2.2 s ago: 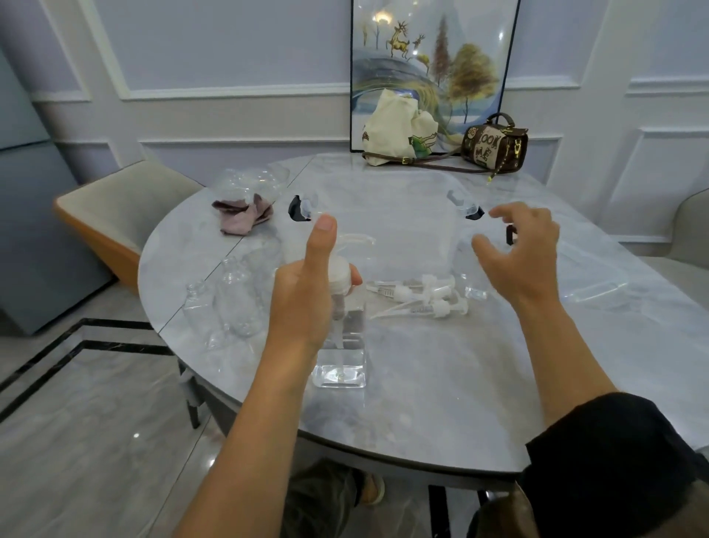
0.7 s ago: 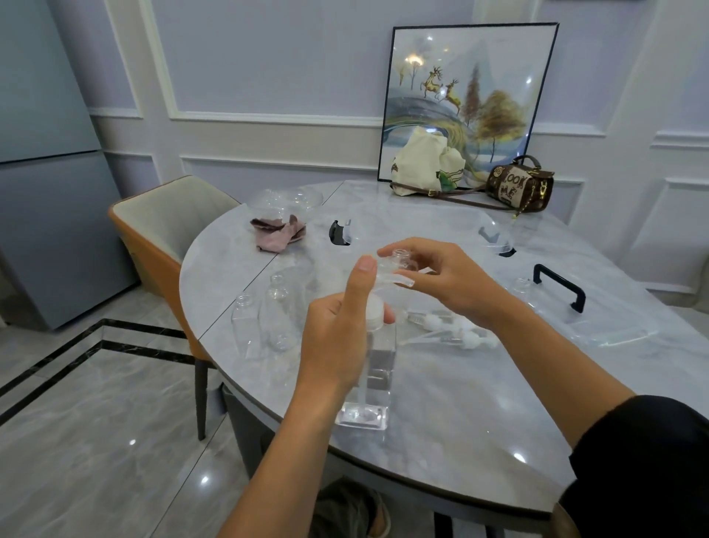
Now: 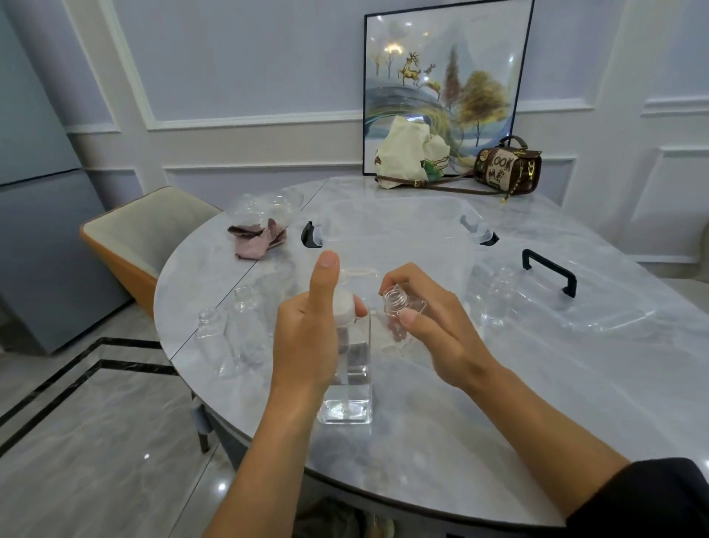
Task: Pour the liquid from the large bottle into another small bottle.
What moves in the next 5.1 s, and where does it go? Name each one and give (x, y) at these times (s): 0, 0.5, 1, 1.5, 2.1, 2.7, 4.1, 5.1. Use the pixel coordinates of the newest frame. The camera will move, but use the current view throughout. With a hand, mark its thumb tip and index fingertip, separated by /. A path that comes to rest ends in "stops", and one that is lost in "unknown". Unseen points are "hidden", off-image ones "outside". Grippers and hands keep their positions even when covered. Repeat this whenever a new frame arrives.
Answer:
small clear plastic bottle: (403, 313) (391, 307) (401, 304) (401, 300) (400, 298) (403, 302) (403, 301) (407, 310)
left hand: (330, 249)/(370, 314) (329, 255)/(372, 313) (334, 259)/(367, 314) (336, 254)/(371, 312) (339, 246)/(371, 313) (341, 255)/(371, 313) (335, 250)/(374, 312) (343, 268)/(371, 313)
right hand: (400, 302)/(388, 299) (387, 304)/(394, 272) (398, 289)/(388, 263) (400, 300)/(392, 264) (401, 297)/(393, 259) (404, 301)/(394, 269) (403, 304)/(401, 263) (402, 306)/(394, 271)

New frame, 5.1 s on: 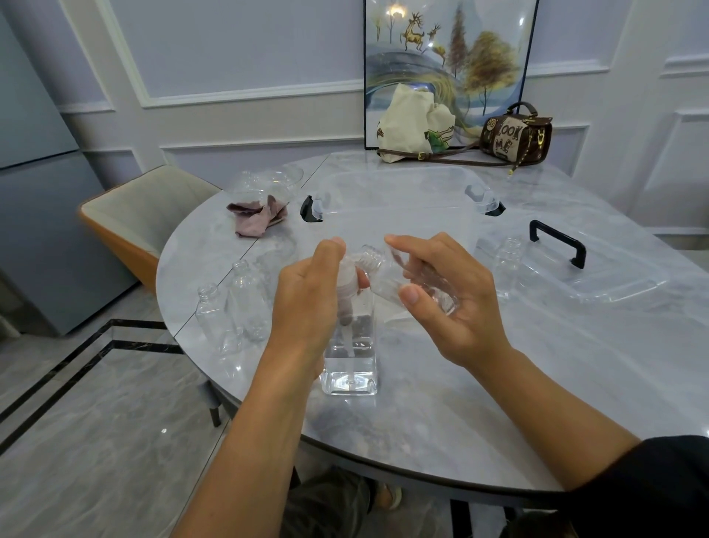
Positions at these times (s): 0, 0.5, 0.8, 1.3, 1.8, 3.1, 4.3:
left hand: (341, 239)/(370, 284) (338, 206)/(384, 273) (342, 208)/(380, 278) (342, 235)/(378, 279) (346, 202)/(383, 264) (341, 213)/(377, 270) (350, 236)/(383, 278)
right hand: (403, 276)/(394, 241) (412, 262)/(400, 229) (411, 264)/(403, 228) (399, 275)/(398, 243) (405, 268)/(396, 237) (410, 272)/(401, 240) (406, 276)/(396, 244)

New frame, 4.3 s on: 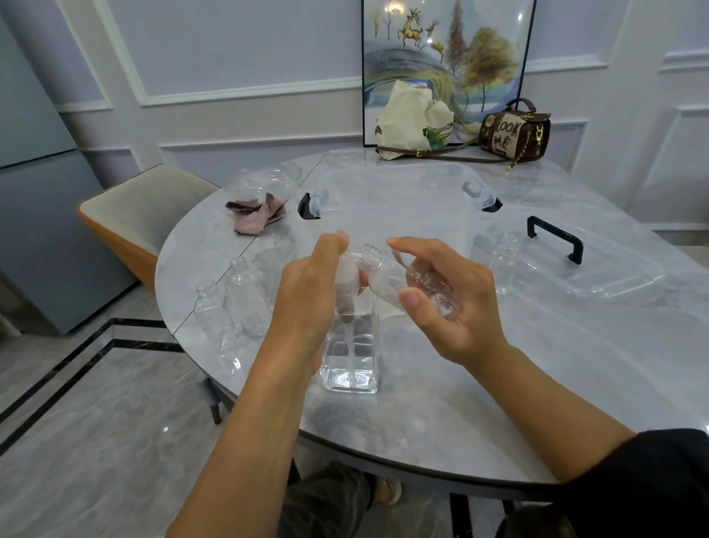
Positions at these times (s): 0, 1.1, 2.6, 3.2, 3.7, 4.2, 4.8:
left hand: (346, 232)/(379, 274) (344, 234)/(378, 274) (346, 235)/(378, 277) (337, 203)/(384, 265) (339, 209)/(383, 273) (348, 237)/(379, 279) (331, 204)/(381, 268)
right hand: (401, 271)/(392, 240) (407, 273)/(400, 239) (409, 273)/(398, 241) (407, 266)/(403, 228) (405, 265)/(404, 228) (408, 274)/(401, 242) (411, 270)/(405, 232)

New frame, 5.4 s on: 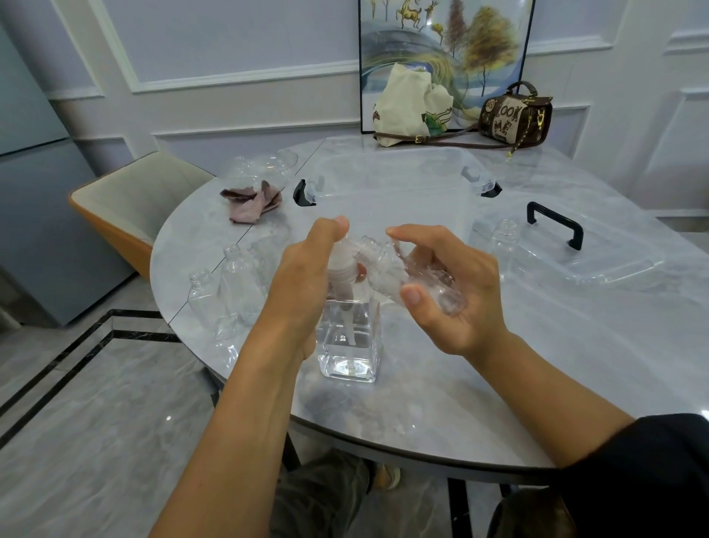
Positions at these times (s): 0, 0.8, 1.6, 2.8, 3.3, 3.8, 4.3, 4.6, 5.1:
small clear plastic bottle: (411, 276) (410, 262) (411, 270) (411, 263) (410, 263) (412, 261) (412, 268) (414, 265) (413, 257)
left hand: (347, 218)/(375, 263) (341, 181)/(389, 243) (336, 217)/(377, 261) (336, 204)/(379, 259) (340, 205)/(384, 258) (322, 192)/(385, 249) (341, 216)/(377, 264) (341, 214)/(382, 262) (336, 196)/(381, 262)
right hand: (405, 265)/(396, 232) (407, 253)/(401, 219) (405, 257)/(397, 228) (407, 252)/(398, 222) (408, 252)/(399, 224) (411, 248)/(398, 220) (405, 255)/(396, 228) (409, 253)/(398, 226) (413, 245)/(400, 218)

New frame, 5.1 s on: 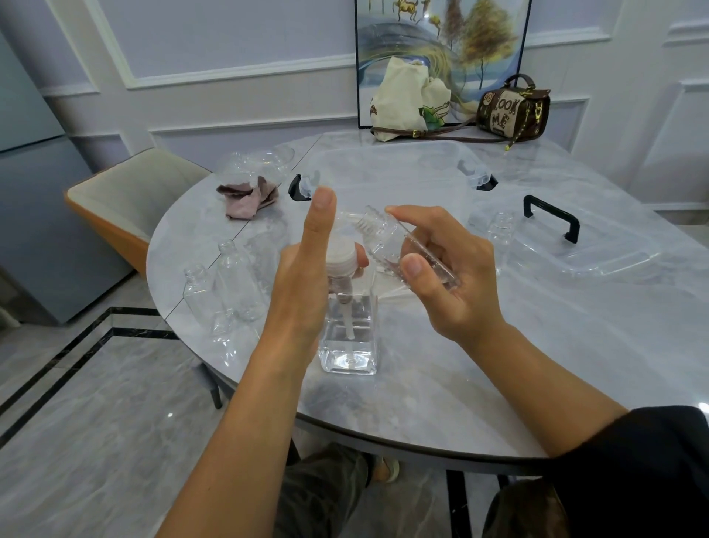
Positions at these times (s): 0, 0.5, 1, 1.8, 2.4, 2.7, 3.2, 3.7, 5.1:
left hand: (327, 189)/(375, 255) (333, 201)/(374, 261) (334, 203)/(371, 259) (328, 191)/(373, 254) (334, 219)/(368, 261) (336, 200)/(370, 262) (329, 186)/(376, 253) (333, 198)/(372, 259) (330, 196)/(373, 260)
right hand: (406, 238)/(393, 210) (404, 242)/(392, 216) (404, 242)/(392, 217) (406, 236)/(392, 212) (401, 247)/(389, 225) (408, 237)/(394, 215) stops

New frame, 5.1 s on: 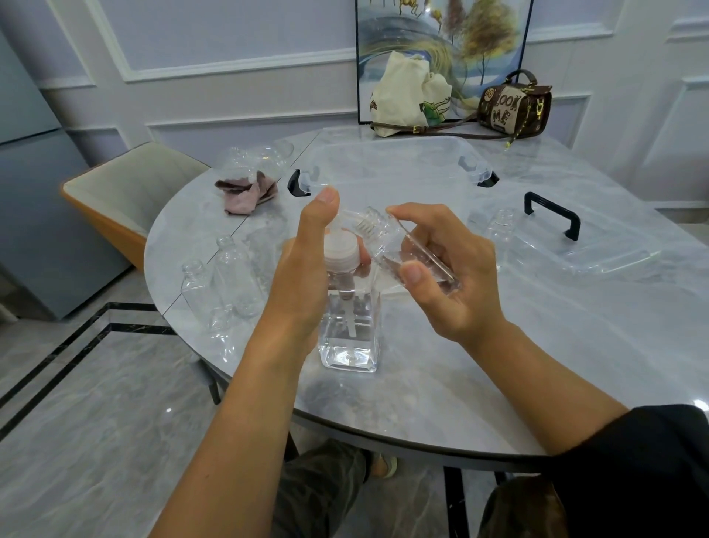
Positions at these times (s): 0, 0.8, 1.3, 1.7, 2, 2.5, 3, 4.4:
left hand: (330, 192)/(373, 256) (334, 186)/(373, 246) (333, 178)/(376, 246) (341, 204)/(378, 252) (344, 205)/(379, 250) (323, 184)/(387, 240) (342, 205)/(377, 252) (343, 212)/(371, 257)

